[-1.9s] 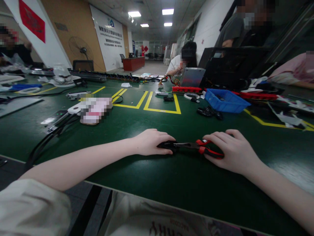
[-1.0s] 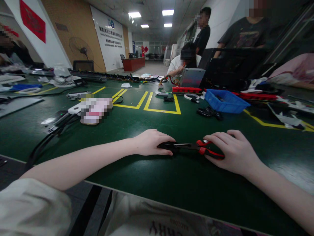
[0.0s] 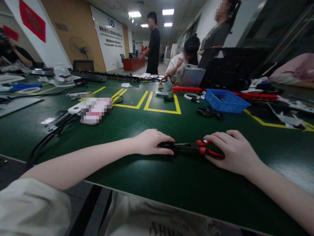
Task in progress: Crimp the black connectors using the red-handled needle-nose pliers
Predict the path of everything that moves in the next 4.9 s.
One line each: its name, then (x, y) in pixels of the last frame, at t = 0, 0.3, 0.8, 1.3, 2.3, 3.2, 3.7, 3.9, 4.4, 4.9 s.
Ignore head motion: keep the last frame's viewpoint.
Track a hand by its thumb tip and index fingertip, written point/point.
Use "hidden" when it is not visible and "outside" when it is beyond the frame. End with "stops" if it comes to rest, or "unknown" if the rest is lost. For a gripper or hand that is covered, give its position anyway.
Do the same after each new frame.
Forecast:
left hand: (173, 154)/(175, 144) (171, 153)/(176, 142) (173, 152)/(174, 145) (173, 153)/(174, 145) (172, 154)/(175, 143) (176, 154)/(178, 145) (174, 152)/(177, 138) (174, 150)/(176, 137) (172, 147)/(174, 138) (171, 149)/(171, 140)
right hand: (206, 149)/(204, 139) (206, 149)/(204, 139) (205, 148)/(204, 138) (205, 150)/(203, 140) (206, 151)/(204, 141) (211, 150)/(206, 139) (208, 149)/(206, 138) (205, 147)/(204, 135) (203, 147)/(203, 133) (203, 150)/(202, 137)

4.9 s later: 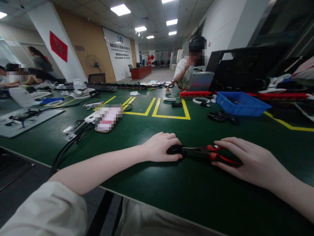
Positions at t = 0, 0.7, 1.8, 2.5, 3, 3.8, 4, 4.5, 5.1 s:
left hand: (182, 158)/(180, 147) (183, 155)/(182, 147) (182, 157)/(183, 146) (183, 159)/(185, 147) (182, 162)/(187, 146) (183, 161)/(186, 148) (183, 160)/(186, 148) (182, 160)/(187, 145) (183, 161)/(186, 148)

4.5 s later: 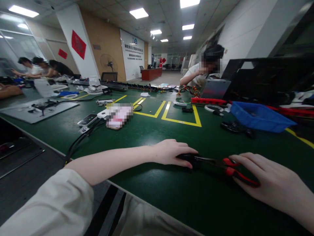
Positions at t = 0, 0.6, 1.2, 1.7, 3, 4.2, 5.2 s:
red-handled needle-nose pliers: (227, 167) (226, 167) (226, 167) (228, 167) (232, 161) (228, 169) (227, 172)
black connector: (186, 157) (187, 159) (186, 159) (188, 159) (190, 162) (191, 163) (191, 166)
left hand: (192, 168)/(198, 153) (193, 169)/(197, 155) (192, 169)/(197, 156) (193, 170)/(197, 157) (192, 165)/(197, 161) (190, 165)/(201, 165) (195, 175)/(198, 169)
right hand: (235, 171)/(232, 159) (237, 171)/(231, 160) (236, 172)/(228, 159) (238, 172)/(232, 160) (243, 165)/(233, 150) (229, 177)/(229, 164) (228, 178)/(225, 163)

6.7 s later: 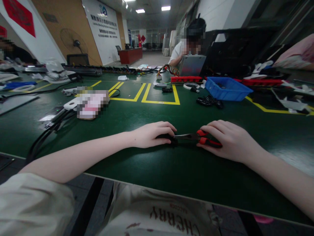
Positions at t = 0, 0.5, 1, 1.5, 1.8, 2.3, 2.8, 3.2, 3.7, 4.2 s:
left hand: (170, 142)/(175, 141) (168, 139)/(175, 137) (169, 139)/(176, 137) (169, 138)/(174, 134) (168, 136)/(175, 133) (168, 137)/(176, 132) (168, 136)/(175, 132) (168, 137)/(175, 133) (168, 137)/(176, 131) (168, 137)/(176, 129)
right hand: (200, 142)/(199, 131) (200, 144)/(199, 133) (200, 142)/(201, 129) (200, 143)/(199, 129) (201, 142)/(200, 128) (201, 140)/(200, 125) (200, 140)/(199, 125) (199, 142)/(196, 129) (199, 142)/(198, 129) (201, 138)/(200, 125)

